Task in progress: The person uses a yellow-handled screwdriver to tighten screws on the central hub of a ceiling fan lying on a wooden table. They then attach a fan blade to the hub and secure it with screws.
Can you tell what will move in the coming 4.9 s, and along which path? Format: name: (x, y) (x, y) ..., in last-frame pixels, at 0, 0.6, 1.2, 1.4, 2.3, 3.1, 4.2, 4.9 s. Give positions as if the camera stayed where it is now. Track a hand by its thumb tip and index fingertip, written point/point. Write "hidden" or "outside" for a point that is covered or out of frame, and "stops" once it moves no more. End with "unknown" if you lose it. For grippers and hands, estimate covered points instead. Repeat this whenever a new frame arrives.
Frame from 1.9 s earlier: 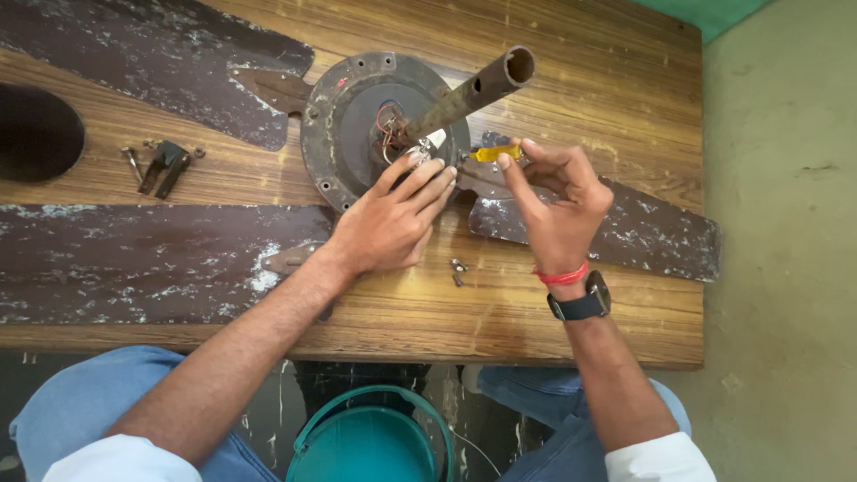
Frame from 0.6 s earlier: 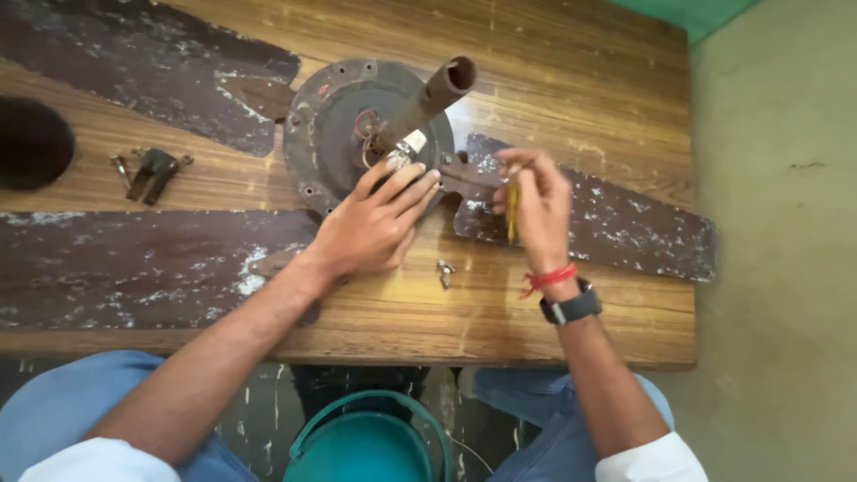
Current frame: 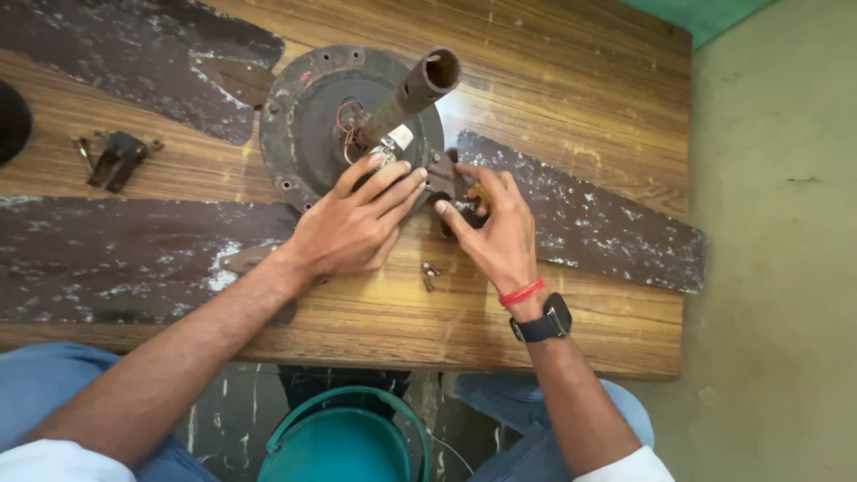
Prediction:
yellow-handled screwdriver: (478, 198) (452, 256) (460, 264) (459, 266) (484, 226) (489, 209) (482, 202) (471, 207)
small metal screw: (433, 272) (433, 272) (433, 272) (435, 274) (443, 220) (451, 192) (445, 182) (433, 185)
right hand: (441, 204)/(460, 166) (426, 279)/(420, 258) (440, 286)/(439, 259) (438, 285)/(441, 263) (451, 228)/(454, 213) (451, 197)/(454, 177) (450, 187)/(455, 173) (441, 193)/(443, 178)

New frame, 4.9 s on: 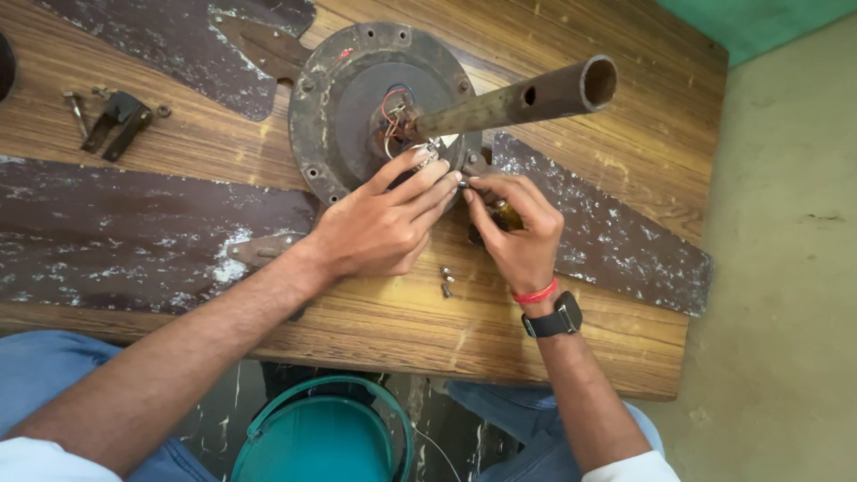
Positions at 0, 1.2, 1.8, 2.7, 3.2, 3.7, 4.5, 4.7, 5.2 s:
yellow-handled screwdriver: (503, 212) (504, 207) (514, 209) (529, 196) (514, 196) (499, 194) (496, 188) stops
right hand: (472, 193)/(478, 178) (468, 190)/(478, 180) (487, 192)/(487, 173) (544, 202)/(569, 168) (521, 205)/(551, 191) (510, 208)/(534, 198) (504, 201)/(522, 182) (502, 196)/(520, 173) (498, 195)/(532, 179)

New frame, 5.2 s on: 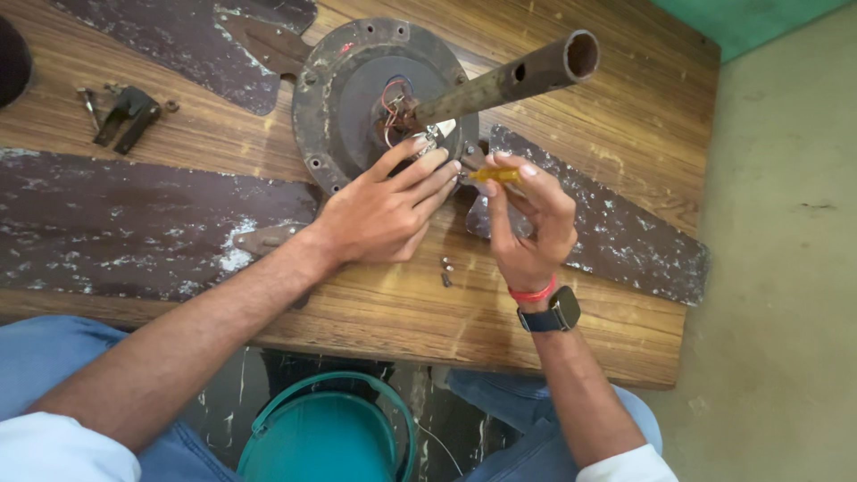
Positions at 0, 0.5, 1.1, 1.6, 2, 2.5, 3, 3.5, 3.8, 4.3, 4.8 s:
right hand: (494, 185)/(526, 168) (489, 196)/(511, 184) (499, 190)/(531, 177) (499, 190)/(527, 176) (503, 190)/(527, 176) (508, 190)/(535, 176) (507, 191)/(531, 180) (509, 190)/(533, 179) (510, 191)/(537, 179) stops

